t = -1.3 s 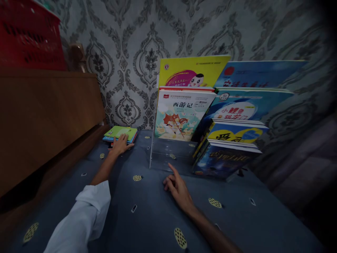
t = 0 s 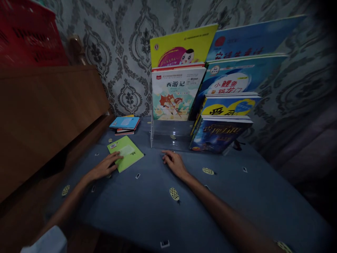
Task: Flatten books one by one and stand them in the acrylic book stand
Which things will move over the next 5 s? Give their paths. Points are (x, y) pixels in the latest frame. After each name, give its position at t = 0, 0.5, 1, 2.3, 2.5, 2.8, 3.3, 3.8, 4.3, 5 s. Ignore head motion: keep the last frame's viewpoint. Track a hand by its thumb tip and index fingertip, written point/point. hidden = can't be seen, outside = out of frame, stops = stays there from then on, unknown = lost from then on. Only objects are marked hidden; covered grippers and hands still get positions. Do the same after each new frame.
green paperback with a boy playing guitar on the cover: (125, 153) (127, 157) (144, 174) (175, 177) (176, 177) (176, 178) (177, 179) (176, 179) (177, 175) (175, 177)
left hand: (117, 164)/(122, 156) (124, 148)/(122, 142) (142, 162)/(142, 153) (161, 158)/(162, 158) (164, 160)/(168, 158) (172, 162)/(180, 158) (179, 161)/(187, 157) (180, 166)/(191, 166) (188, 194)/(201, 199) (162, 165)/(169, 161)
right hand: (165, 156)/(159, 152) (167, 162)/(161, 161) (168, 162)/(161, 160) (185, 164)/(177, 162) (185, 164)/(177, 161) (185, 164)/(177, 161) (187, 162)/(179, 159) (188, 159)/(181, 155) (186, 163)/(180, 156) (184, 164)/(177, 159)

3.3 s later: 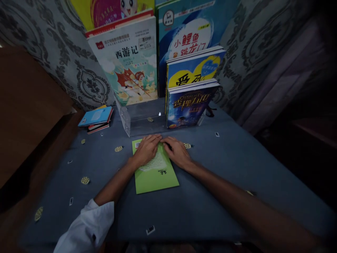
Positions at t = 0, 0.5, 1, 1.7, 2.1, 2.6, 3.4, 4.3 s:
left hand: (156, 144)/(164, 138) (158, 150)/(168, 146) (166, 176)/(179, 176) (140, 154)/(146, 148) (135, 153)/(138, 148) (139, 198)/(147, 189) (173, 198)/(179, 184) (152, 186)/(152, 166)
right hand: (164, 144)/(157, 142) (164, 140)/(157, 138) (163, 144)/(157, 139) (162, 146)/(155, 143) (161, 147)/(155, 143) (160, 147)/(154, 143) (159, 149)/(152, 142) (155, 147)/(152, 139)

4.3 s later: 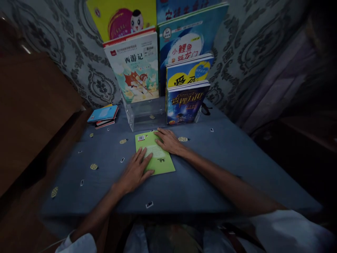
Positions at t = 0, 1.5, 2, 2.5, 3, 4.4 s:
left hand: (153, 170)/(153, 154) (137, 147)/(134, 137) (139, 149)/(138, 141) (142, 143)/(143, 136) (154, 139)/(158, 133) (162, 175)/(176, 170)
right hand: (156, 139)/(154, 133) (166, 153)/(163, 151) (161, 148)/(155, 147) (160, 146)/(155, 146) (161, 146)/(155, 147) (164, 138)/(158, 137)

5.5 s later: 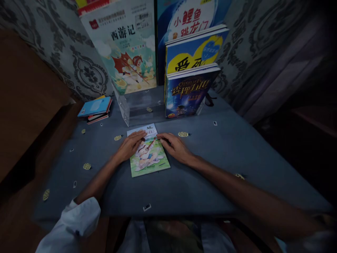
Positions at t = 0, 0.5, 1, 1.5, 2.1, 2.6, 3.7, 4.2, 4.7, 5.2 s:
left hand: (141, 141)/(148, 134) (140, 180)/(154, 174) (126, 141)/(133, 136) (123, 180)/(135, 173) (158, 180)/(167, 176) (153, 171)/(165, 166) (132, 144)/(132, 132) (137, 143)/(134, 132) (142, 148)/(140, 134) (151, 165)/(148, 145)
right hand: (161, 140)/(154, 137) (161, 141)/(154, 138) (161, 142)/(154, 140) (160, 142)/(153, 141) (160, 142)/(152, 141) (161, 143)/(152, 141) (137, 139)/(135, 130) (146, 138)/(148, 127) (147, 145)/(148, 131) (148, 155)/(150, 139)

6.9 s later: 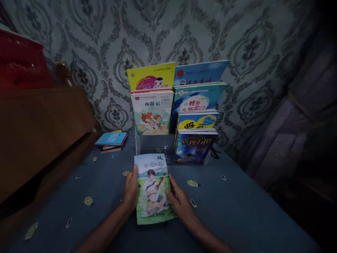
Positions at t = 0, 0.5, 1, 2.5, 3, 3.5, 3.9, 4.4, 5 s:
green paperback with a boy playing guitar on the cover: (154, 188) (151, 179) (151, 183) (149, 128) (150, 131) (150, 129) (150, 130) (150, 134) (151, 134)
left hand: (139, 162)/(143, 170) (136, 172)/(140, 173) (137, 187)/(137, 175) (138, 131)/(136, 122) (136, 128)/(136, 126) (136, 127)/(136, 129) (135, 128)/(136, 129) (136, 132)/(135, 129) (125, 147)/(125, 143)
right hand: (166, 187)/(166, 173) (166, 184)/(165, 172) (168, 186)/(165, 185) (162, 133)/(160, 130) (161, 139)/(164, 125) (159, 140)/(159, 129) (159, 140)/(160, 131) (161, 145)/(160, 135) (157, 170)/(151, 159)

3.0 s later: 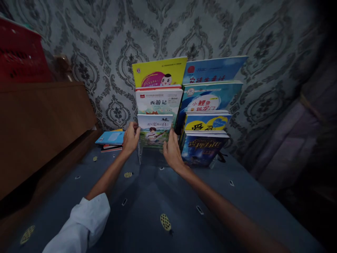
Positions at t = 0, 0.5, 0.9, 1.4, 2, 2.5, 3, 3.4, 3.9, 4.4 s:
light blue paperback: (111, 138) (111, 138) (111, 138) (111, 138) (111, 138) (112, 137) (112, 137) (109, 139) (110, 139) (113, 159)
left hand: (139, 128)/(139, 126) (139, 127)/(139, 129) (139, 128)/(139, 129) (139, 132)/(139, 129) (127, 147)/(126, 143) (126, 144)/(121, 137) (123, 142)/(119, 142) (111, 149)/(113, 148) (112, 147)/(114, 142) (107, 175)/(115, 166)
right hand: (165, 141)/(169, 126) (163, 141)/(163, 130) (164, 142)/(164, 132) (166, 147)/(165, 136) (161, 173)/(155, 162) (158, 185)/(152, 177) stops

